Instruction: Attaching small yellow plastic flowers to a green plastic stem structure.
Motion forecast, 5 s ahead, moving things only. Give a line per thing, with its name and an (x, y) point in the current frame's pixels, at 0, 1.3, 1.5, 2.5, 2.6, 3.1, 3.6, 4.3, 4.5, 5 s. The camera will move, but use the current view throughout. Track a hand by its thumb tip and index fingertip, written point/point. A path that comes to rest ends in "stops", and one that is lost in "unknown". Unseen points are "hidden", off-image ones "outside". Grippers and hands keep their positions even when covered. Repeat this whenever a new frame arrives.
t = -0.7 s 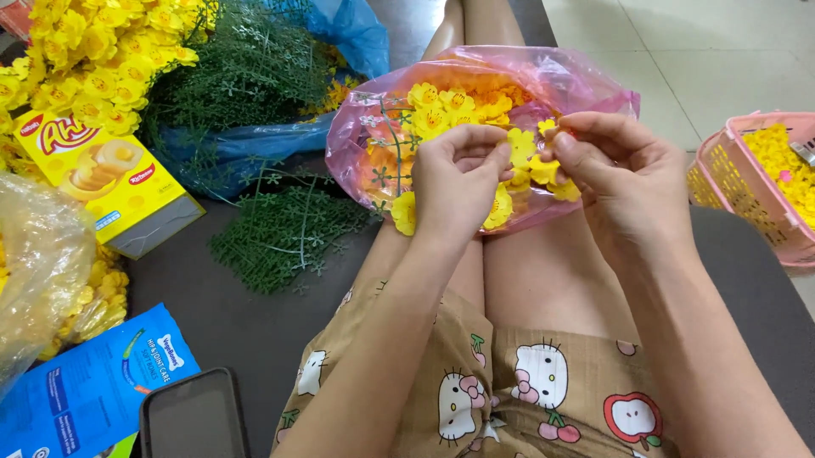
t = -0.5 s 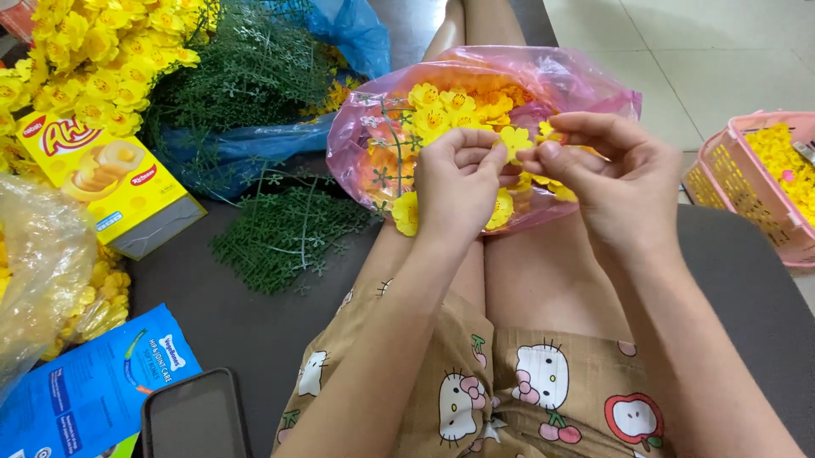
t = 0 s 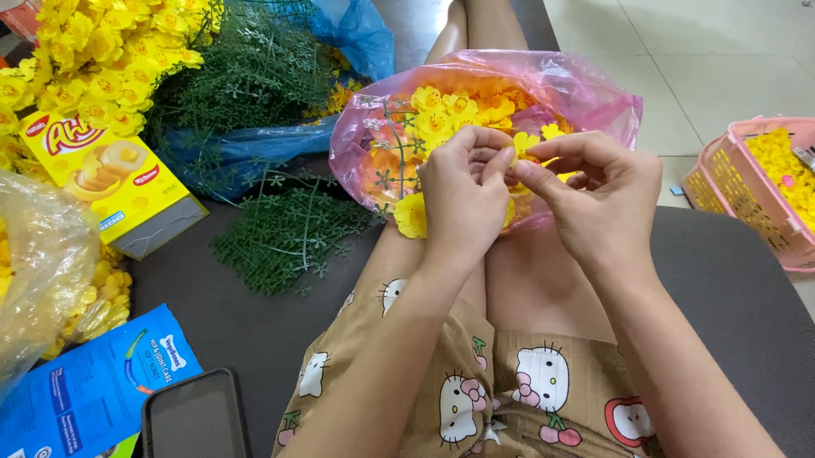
small yellow plastic flower: (520, 155) (559, 139) (624, 135) (589, 127) (587, 128) (574, 131) (573, 130) (576, 132) (576, 134) (587, 126)
yellow petal layer: hidden hidden (558, 171) (538, 156) (534, 159) (529, 170) (529, 170) (534, 178) (533, 179) (541, 158)
left hand: (510, 152)/(508, 148) (534, 146)/(521, 114) (535, 136)/(541, 134) (511, 185)/(540, 175) (535, 168)/(539, 174) (532, 146)/(538, 163) (529, 147)/(536, 168) (531, 165)/(537, 177) (533, 164)/(535, 177) (503, 170)/(504, 187)
right hand: (512, 165)/(529, 157) (553, 150)/(555, 139) (608, 142)/(623, 128) (551, 163)/(590, 117) (549, 164)/(585, 120) (542, 168)/(571, 120) (545, 163)/(572, 121) (537, 168)/(570, 122) (536, 169)/(570, 123) (550, 150)/(578, 119)

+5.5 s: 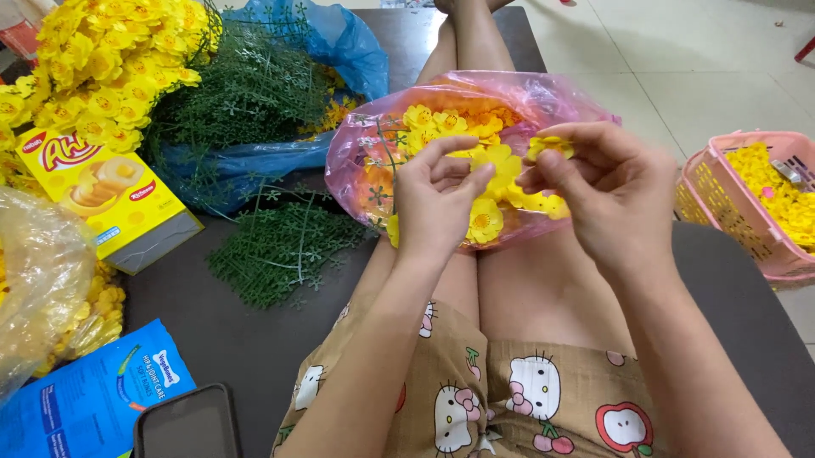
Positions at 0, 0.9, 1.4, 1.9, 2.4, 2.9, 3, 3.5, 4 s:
small yellow plastic flower: (550, 148) (515, 163) (524, 160) (603, 149) (601, 152) (579, 141) (578, 141) (575, 140) (601, 138)
yellow petal layer: (497, 167) (508, 163) (522, 161) (603, 150) (600, 153) (579, 139) (577, 140) (575, 140) (600, 139)
yellow petal layer: hidden hidden hidden (522, 191) (528, 172) (534, 150) (532, 150) (527, 148) (548, 153)
left hand: (494, 168)/(480, 145) (503, 160)/(499, 155) (506, 165)/(512, 158) (502, 162)/(511, 157) (535, 185)/(531, 182) (536, 143)/(536, 156) (536, 146)/(536, 157) (526, 151)/(529, 158) (497, 175)/(486, 183)
right hand: (542, 154)/(542, 138) (506, 186)/(514, 176) (509, 173)/(535, 162) (581, 149)/(581, 146) (587, 141)/(574, 149) (558, 164)/(563, 140) (559, 163)/(562, 141) (555, 164)/(559, 138) (564, 152)/(575, 138)

